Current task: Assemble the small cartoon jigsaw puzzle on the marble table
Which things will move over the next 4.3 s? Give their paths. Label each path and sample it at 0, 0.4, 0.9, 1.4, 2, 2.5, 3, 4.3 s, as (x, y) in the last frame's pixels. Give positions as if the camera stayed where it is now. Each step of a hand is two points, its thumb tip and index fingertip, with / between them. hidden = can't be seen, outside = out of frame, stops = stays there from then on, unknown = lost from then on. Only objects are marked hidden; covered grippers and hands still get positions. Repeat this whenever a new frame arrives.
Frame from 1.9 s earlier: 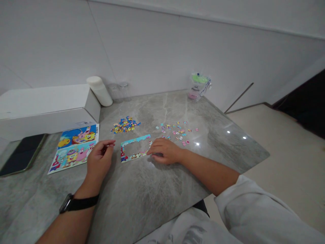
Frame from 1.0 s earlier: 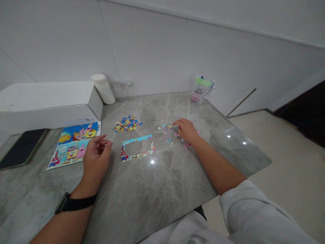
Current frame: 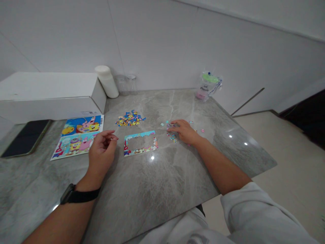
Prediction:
left hand: (116, 139)/(113, 132) (115, 139)/(112, 133) (115, 139)/(113, 133) (115, 139)/(114, 134) (116, 139)/(115, 135) (117, 139)/(116, 135) (119, 140)/(118, 136) (119, 141)/(118, 137)
right hand: (180, 131)/(169, 131) (182, 131)/(173, 134) (182, 134)/(174, 138) (188, 128)/(180, 130) (190, 128)/(181, 130) (188, 129)/(185, 130) (188, 130)/(186, 130) (192, 126)/(190, 126)

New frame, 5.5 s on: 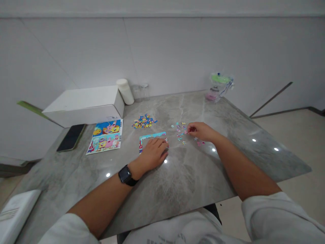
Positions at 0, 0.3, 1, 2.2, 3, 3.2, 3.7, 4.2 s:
small light-blue edge puzzle piece: (187, 131) (167, 126) (164, 135) (165, 133) (164, 134) (164, 134) hidden hidden
left hand: (167, 152)/(169, 146) (168, 154)/(169, 146) (168, 154)/(169, 147) (168, 154)/(169, 146) (168, 154)/(169, 145) (167, 152)/(169, 144) (137, 144)/(137, 138) (141, 150)/(141, 144)
right hand: (189, 133)/(188, 134) (170, 127)/(168, 126) (166, 136)/(165, 136) (167, 132)/(164, 132) (164, 135)/(164, 133) (164, 133)/(164, 132) (169, 137)/(167, 136) (167, 145)/(164, 141)

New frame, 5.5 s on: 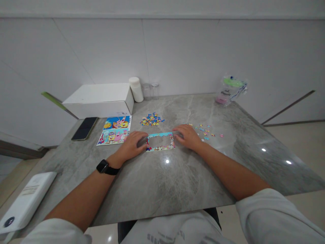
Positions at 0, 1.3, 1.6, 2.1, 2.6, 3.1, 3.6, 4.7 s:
small purple and blue puzzle piece: hidden (186, 127) (189, 115) (160, 131) (159, 130) (156, 133) (155, 139) (155, 137)
left hand: (149, 145)/(149, 137) (141, 137)/(143, 134) (142, 132)/(144, 127) (155, 133)/(155, 131) (156, 133)/(156, 136) (156, 133)/(156, 136) (151, 132)/(153, 132) (153, 135)/(154, 135)
right hand: (176, 135)/(172, 131) (188, 128)/(187, 127) (190, 116)/(190, 116) (162, 131)/(161, 131) (161, 133)/(159, 131) (160, 136)/(157, 134) (158, 140)/(157, 139) (158, 136)/(157, 136)

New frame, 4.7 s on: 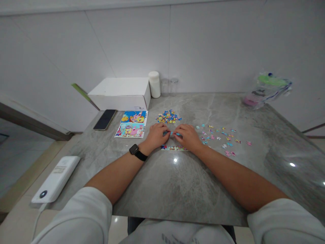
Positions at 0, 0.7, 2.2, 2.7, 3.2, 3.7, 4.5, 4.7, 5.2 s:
small turquoise puzzle piece: (198, 127) (198, 127) (198, 127) (198, 127) (198, 127) (198, 127) (197, 126) (199, 128) (178, 121)
left hand: (169, 133)/(170, 133) (170, 134)/(170, 134) (170, 134)/(170, 133) (170, 132)/(170, 133) (170, 129)/(170, 131) (166, 124)/(167, 121) (165, 123)/(167, 121) (166, 123)/(168, 121) (170, 128)/(171, 126)
right hand: (174, 135)/(173, 135) (174, 138)/(172, 138) (174, 138)/(173, 138) (174, 137)/(173, 137) (191, 119)/(188, 117) (203, 120)/(201, 119) (201, 131)/(197, 128) (202, 133)/(199, 130) (178, 126)/(178, 124)

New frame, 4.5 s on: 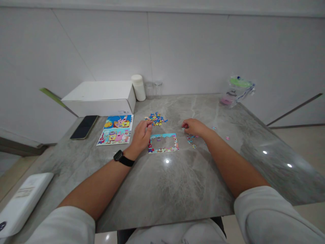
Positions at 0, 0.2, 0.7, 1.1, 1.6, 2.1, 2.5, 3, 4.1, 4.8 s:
small turquoise puzzle piece: (182, 127) (184, 128) (162, 123) (158, 127) (156, 127) (155, 131) (153, 140) stops
left hand: (151, 126)/(153, 124) (151, 126)/(153, 124) (156, 130)/(156, 128) (156, 129)/(156, 130) (154, 129)/(154, 131) (153, 129)/(153, 131) (150, 132)/(149, 134) (150, 136)/(149, 136) stops
right hand: (187, 131)/(183, 129) (187, 132)/(184, 130) (163, 128)/(163, 126) (157, 130)/(158, 129) (160, 133)/(157, 128) (160, 135)/(157, 133) (156, 140)/(155, 140) stops

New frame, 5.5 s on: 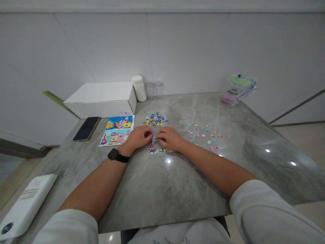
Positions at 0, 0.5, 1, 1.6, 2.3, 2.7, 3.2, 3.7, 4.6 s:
right hand: (159, 140)/(155, 140) (169, 120)/(164, 119) (211, 119)/(207, 116) (207, 131)/(203, 130) (201, 138)/(199, 138) (198, 146)/(198, 146) (213, 133)/(213, 136) (230, 138)/(227, 136) (223, 133)/(222, 132)

